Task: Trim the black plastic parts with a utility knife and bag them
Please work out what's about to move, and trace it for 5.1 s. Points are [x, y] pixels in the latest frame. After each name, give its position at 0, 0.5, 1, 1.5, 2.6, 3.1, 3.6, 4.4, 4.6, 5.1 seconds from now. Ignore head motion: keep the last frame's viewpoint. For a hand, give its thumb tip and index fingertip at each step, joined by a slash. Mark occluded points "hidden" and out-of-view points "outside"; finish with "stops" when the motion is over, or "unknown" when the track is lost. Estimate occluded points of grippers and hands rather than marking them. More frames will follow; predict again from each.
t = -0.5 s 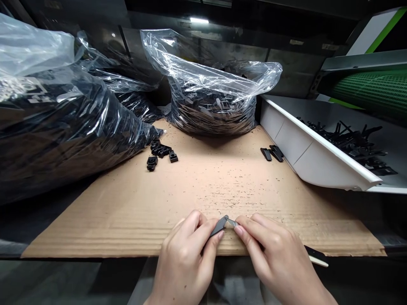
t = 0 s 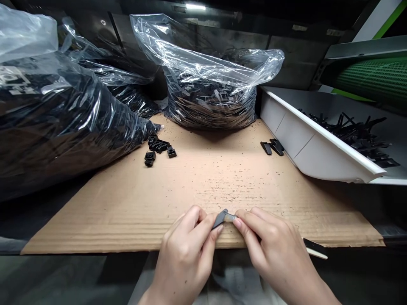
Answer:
utility knife: [231, 219] [237, 208] [263, 215] [276, 250] [241, 222] [237, 227] [236, 216] [232, 237] [231, 224] [235, 230]
flat black plastic lever with square hole: [219, 219] [220, 220] [219, 235] [227, 227] [221, 219] [221, 223] [224, 224] [217, 232] [220, 236] [219, 236]
left hand: [215, 225]/[221, 226] [214, 226]/[222, 224] [220, 240]/[223, 223] [226, 233]/[224, 208] [234, 222]/[236, 231] [233, 227]/[234, 244] [235, 228]/[235, 246] [217, 217]/[223, 239] [218, 221]/[225, 244] [219, 221]/[227, 246]
right hand: [241, 221]/[241, 237] [244, 214]/[237, 213] [245, 216]/[237, 220] [242, 239]/[237, 246] [250, 231]/[239, 231] [249, 234]/[237, 231] [248, 224]/[238, 226] [244, 243]/[230, 249] [244, 233]/[231, 239] [241, 228]/[249, 262]

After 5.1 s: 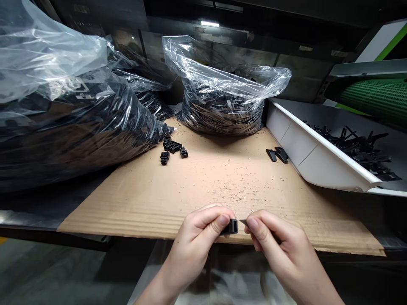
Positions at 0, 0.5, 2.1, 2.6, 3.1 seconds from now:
utility knife: [244, 222] [226, 259] outside [355, 125] [239, 176]
black plastic sprue: hidden hidden outside outside [230, 183]
right hand: [250, 221]/[256, 250] [240, 250]/[245, 279] outside outside [228, 179]/[225, 183]

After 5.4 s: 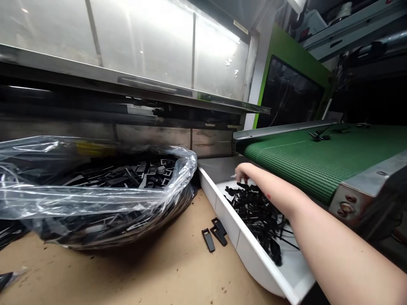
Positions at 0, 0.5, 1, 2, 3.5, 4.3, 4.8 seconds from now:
flat black plastic lever with square hole: hidden [227, 172] hidden hidden hidden hidden outside
right hand: [230, 164]/[232, 162] [222, 170]/[222, 170] unknown

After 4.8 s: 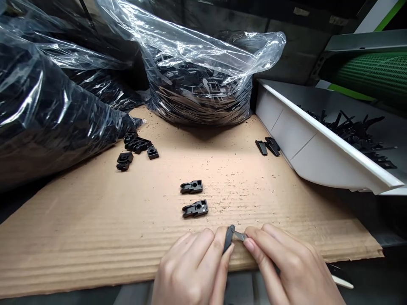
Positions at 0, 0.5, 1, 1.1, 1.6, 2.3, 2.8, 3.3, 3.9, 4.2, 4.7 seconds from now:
utility knife: [240, 236] [242, 214] [276, 236] [266, 239] [276, 248] [277, 270] [263, 266] [232, 273] [254, 258] [254, 261] [255, 266]
flat black plastic lever with square hole: [228, 238] [230, 238] [230, 242] [231, 244] [228, 253] [212, 261] [212, 269] [213, 267] [212, 263] [219, 265] [229, 252]
left hand: [225, 252]/[230, 238] [226, 249]/[232, 235] [224, 254]/[233, 235] [224, 258]/[233, 239] [221, 266]/[229, 243] [199, 260]/[211, 247] [198, 253]/[211, 263] [203, 249]/[210, 270] [201, 249]/[208, 266] [225, 255]/[223, 228] [234, 258]/[240, 263]
right hand: [253, 245]/[253, 259] [251, 226]/[245, 232] [252, 236]/[244, 213] [241, 241]/[234, 224] [251, 245]/[247, 255] [239, 267]/outside [256, 287]/[244, 260] [256, 284]/[238, 265] [266, 280]/[248, 255] unknown

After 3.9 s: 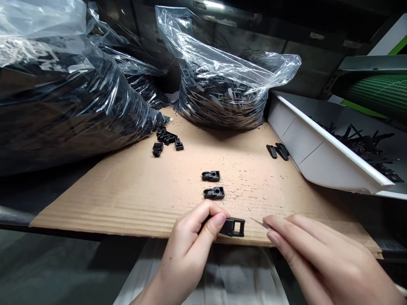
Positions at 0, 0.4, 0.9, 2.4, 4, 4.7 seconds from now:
utility knife: [264, 225] [264, 228] [264, 232] [256, 233] [252, 237] [229, 262]
flat black plastic lever with square hole: [230, 226] [237, 227] [244, 221] [247, 225] [234, 230] [236, 227]
left hand: [222, 216]/[227, 229] [243, 217]/[240, 204] [248, 225]/[252, 229] [248, 230]/[258, 236] [232, 216]/[235, 246] [234, 216]/[234, 243]

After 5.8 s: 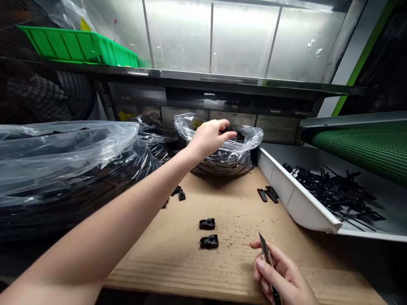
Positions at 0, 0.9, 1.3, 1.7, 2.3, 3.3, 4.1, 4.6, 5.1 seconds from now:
utility knife: [267, 258] [241, 277] [247, 256] [238, 271] [251, 275] [244, 272] [229, 260] stops
black plastic buckle body: [209, 241] [224, 263] [226, 270] [225, 269] [226, 260] [215, 257] stops
left hand: [236, 135]/[230, 129] [228, 269]/[232, 262] [230, 276]/[234, 265] [225, 278]/[233, 261] [227, 273]/[232, 258] [221, 262]/[220, 239] [219, 265]/[222, 255] [219, 264]/[222, 252] [218, 265]/[221, 251]
right hand: [256, 253]/[248, 247] [244, 289]/[233, 273] [252, 276]/[242, 264] [244, 271]/[240, 292] [249, 275]/[247, 297] [249, 292]/[240, 273] [238, 277]/[227, 261] stops

